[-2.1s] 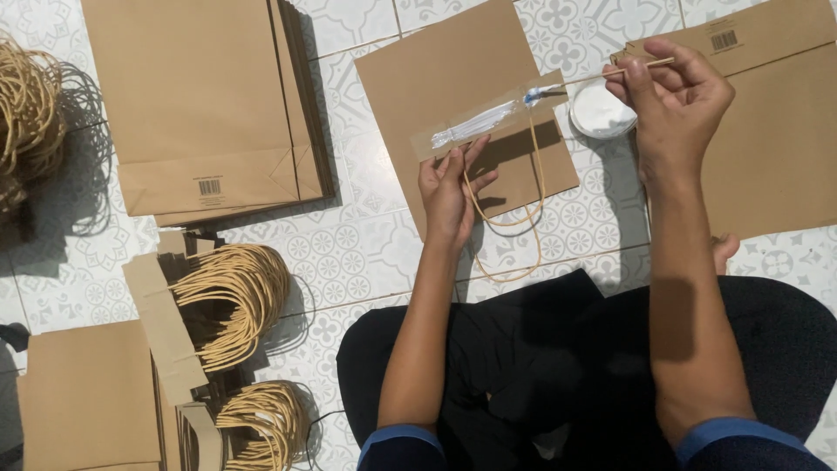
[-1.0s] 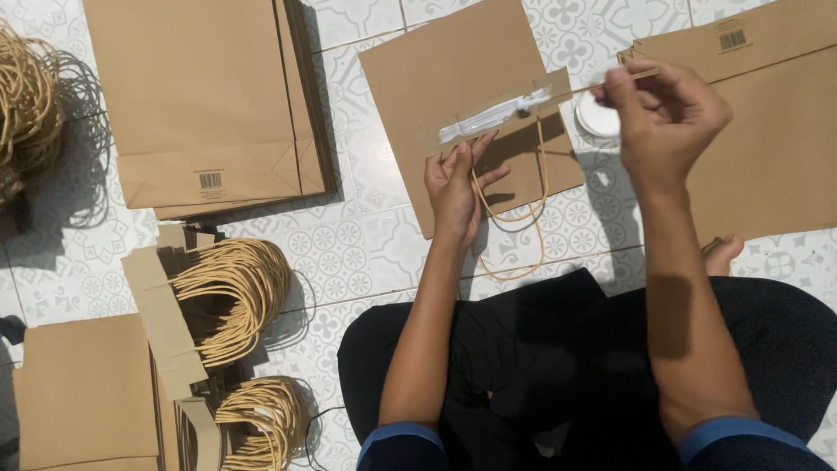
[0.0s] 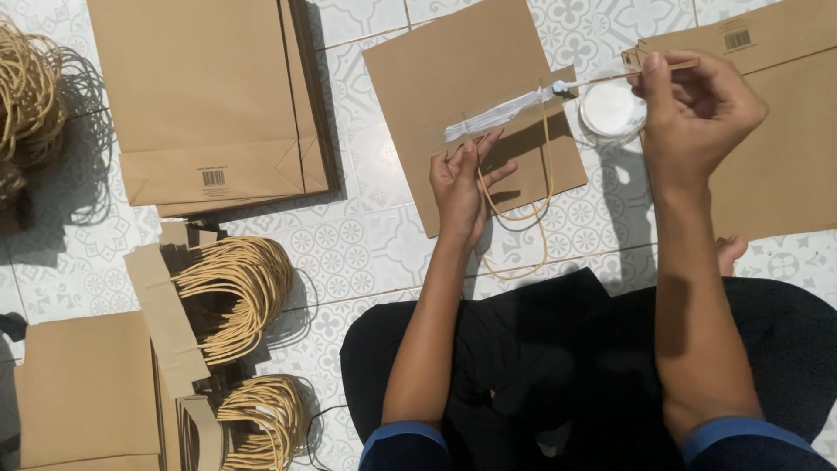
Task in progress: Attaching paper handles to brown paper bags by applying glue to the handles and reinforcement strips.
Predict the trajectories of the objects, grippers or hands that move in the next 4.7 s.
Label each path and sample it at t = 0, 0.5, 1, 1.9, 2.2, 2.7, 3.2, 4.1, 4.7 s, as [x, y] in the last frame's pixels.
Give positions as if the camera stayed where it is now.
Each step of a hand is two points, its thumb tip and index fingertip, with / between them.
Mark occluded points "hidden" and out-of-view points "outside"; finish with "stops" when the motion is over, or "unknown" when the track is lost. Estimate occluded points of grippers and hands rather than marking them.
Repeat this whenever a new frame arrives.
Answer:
thin wooden glue brush: [624, 76] [612, 84] [603, 89] [598, 91] [588, 96] [590, 97] [534, 121] [538, 119] [554, 114]
left hand: [468, 144]/[467, 147] [468, 145]/[465, 139] [469, 146]/[468, 151] [471, 148]/[470, 147] [472, 148]/[471, 154] [473, 148]/[471, 148] [488, 142]/[480, 156] [490, 140]/[484, 151] [483, 142]/[478, 155]
right hand: [653, 57]/[663, 57] [640, 66]/[651, 62] [629, 73]/[637, 68] [624, 74]/[634, 72] [612, 79]/[621, 79] [615, 80]/[624, 78] [557, 108]/[569, 103] [555, 107]/[567, 100] [554, 110]/[566, 107]

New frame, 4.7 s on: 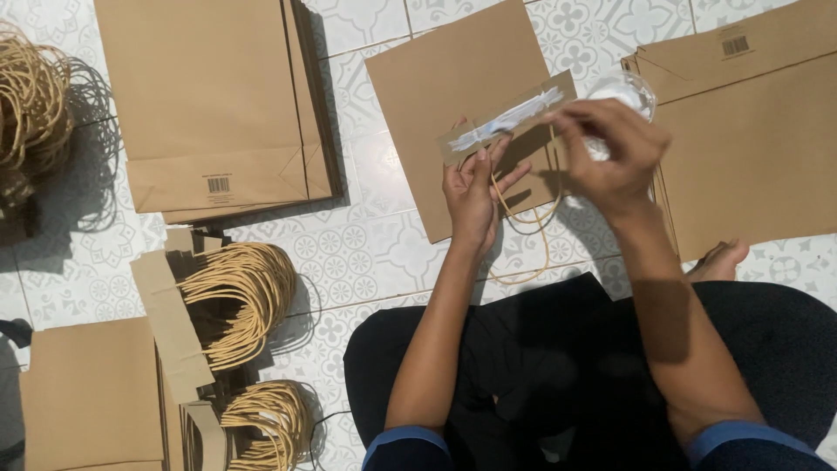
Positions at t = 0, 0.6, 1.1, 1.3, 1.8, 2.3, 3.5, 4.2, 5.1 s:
twisted paper handle with reinforcement strip: [507, 119] [499, 119] [496, 117] [494, 117] [490, 117] [489, 116] [595, 81] [611, 107] [603, 108]
thin wooden glue brush: [552, 118] [588, 91] [580, 96] [561, 108] [578, 98] [606, 82] [641, 109] stops
left hand: [483, 146]/[477, 158] [474, 149]/[459, 120] [472, 150]/[453, 119] [471, 150]/[452, 120] [467, 151]/[457, 127] [465, 151]/[451, 124] [475, 193]/[473, 182] [482, 219]/[491, 202] [481, 204]/[489, 183]
right hand: [552, 113]/[564, 110] [604, 83]/[616, 75] [600, 89]/[611, 82] [571, 104]/[579, 95] [586, 94]/[593, 83] [638, 73]/[649, 67] [596, 123]/[574, 121] [591, 148]/[574, 140] [590, 139]/[572, 130]

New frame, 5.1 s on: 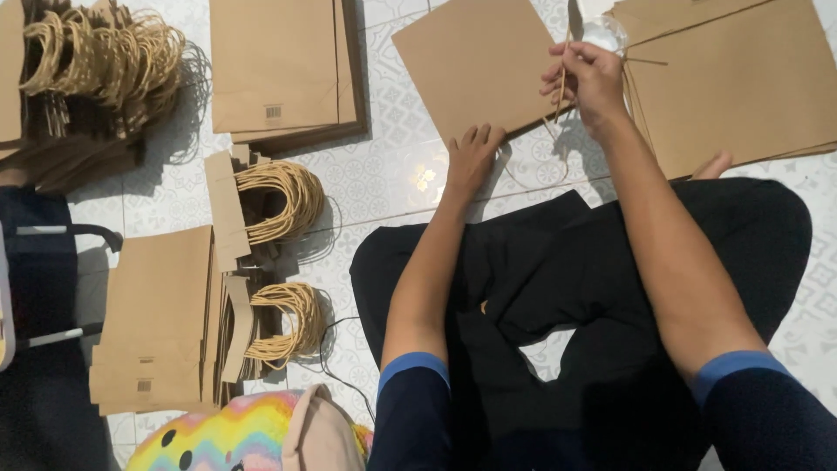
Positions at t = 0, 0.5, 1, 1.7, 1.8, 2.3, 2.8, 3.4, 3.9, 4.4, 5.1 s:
brown paper bag: [481, 65] [467, 55] [466, 53] [467, 62] [463, 67] stops
twisted paper handle with reinforcement strip: [574, 26] [553, 38] [496, 108] [500, 115] [498, 119] [503, 134] [507, 135] [505, 127] [503, 128] stops
left hand: [493, 151]/[499, 130] [454, 108]/[452, 102] [449, 99]/[449, 92] [454, 107]/[452, 103] [454, 111]/[452, 106] [454, 118]/[454, 114] stops
right hand: [566, 52]/[554, 50] [564, 91]/[552, 88] [497, 146]/[502, 157] [493, 144]/[495, 155] [499, 144]/[502, 143] [541, 126]/[542, 133] [551, 124]/[549, 133] [497, 153]/[505, 158] [493, 154]/[501, 156] [502, 174]/[522, 165] [523, 180]/[524, 179]

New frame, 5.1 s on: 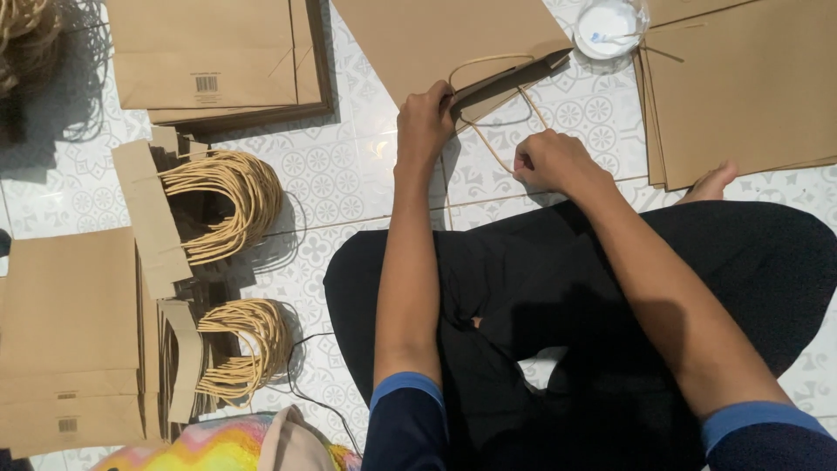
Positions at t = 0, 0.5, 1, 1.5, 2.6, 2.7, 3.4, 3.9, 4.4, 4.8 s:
twisted paper handle with reinforcement strip: [502, 118] [502, 117] [503, 114] [503, 115] [503, 117] [502, 117] [502, 117] [512, 131] [499, 138] [500, 138]
left hand: [451, 103]/[449, 99] [450, 103]/[449, 99] [452, 103]/[451, 100] [453, 106]/[451, 101] [454, 104]/[451, 100] [452, 106]/[452, 99] [453, 103]/[451, 101] [464, 129]/[466, 122] [451, 126]/[449, 121] [451, 137]/[452, 115]
right hand: [526, 174]/[528, 174] [521, 170]/[520, 166] [498, 152]/[496, 147] [497, 152]/[495, 147] [546, 110]/[544, 111] [546, 109]/[544, 111] [545, 110]/[543, 112] [573, 66]/[580, 50] [543, 76]/[568, 41] [529, 83]/[528, 66]

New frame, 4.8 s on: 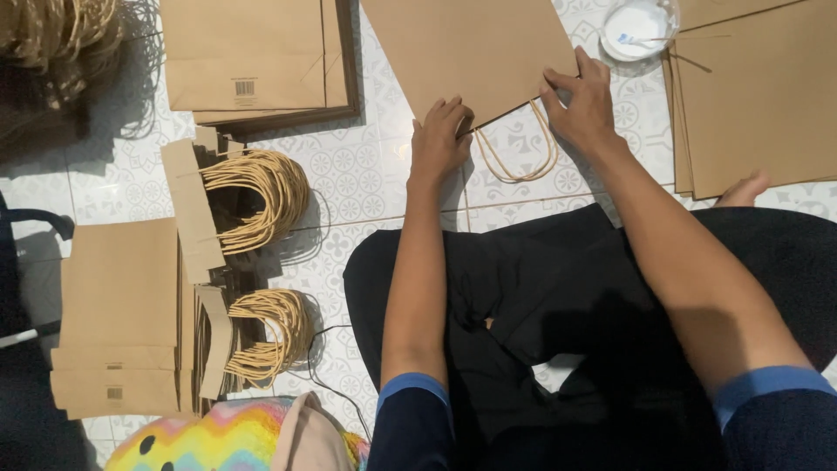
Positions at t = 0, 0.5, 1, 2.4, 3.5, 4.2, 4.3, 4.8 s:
brown paper bag: [464, 39] [477, 44] stops
twisted paper handle with reinforcement strip: [515, 144] [506, 155] [507, 154] [498, 146] stops
left hand: [467, 142]/[468, 121] [461, 141]/[462, 134] [462, 150]/[462, 141] [445, 113]/[447, 111] stops
right hand: [545, 90]/[545, 73] [518, 129]/[549, 102] [527, 115]/[546, 101] [530, 122]/[530, 121] [531, 125]/[530, 124] [530, 126]/[529, 124] [530, 126]/[529, 126] [552, 108]/[550, 108]

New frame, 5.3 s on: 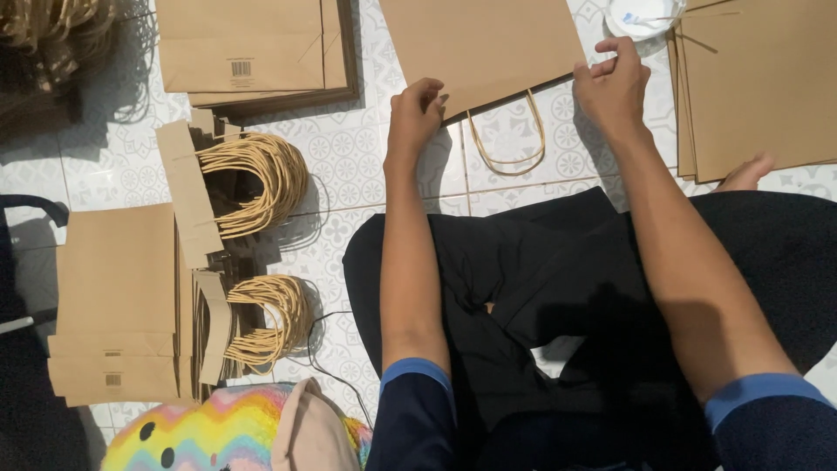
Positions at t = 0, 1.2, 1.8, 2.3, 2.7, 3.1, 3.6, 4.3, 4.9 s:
brown paper bag: [483, 34] [484, 34] [488, 36] [494, 33] [497, 17] stops
twisted paper handle with reinforcement strip: [506, 136] [509, 137] [511, 141] [494, 158] [509, 148] [522, 140] [541, 127] stops
left hand: [438, 103]/[441, 89] [467, 124]/[458, 124] [468, 124]/[458, 127] [473, 133]/[464, 126] [478, 150]/[474, 120] [475, 150]/[471, 140] [476, 143]/[473, 110] [483, 147]/[472, 108] [475, 136]/[475, 98]
right hand: [583, 67]/[599, 48] [534, 98]/[535, 100] [540, 101]/[543, 109] [495, 129]/[478, 102] [487, 145]/[480, 102] [493, 151]/[477, 106] [491, 152]/[481, 109] [490, 151]/[476, 111] [493, 134]/[480, 96]

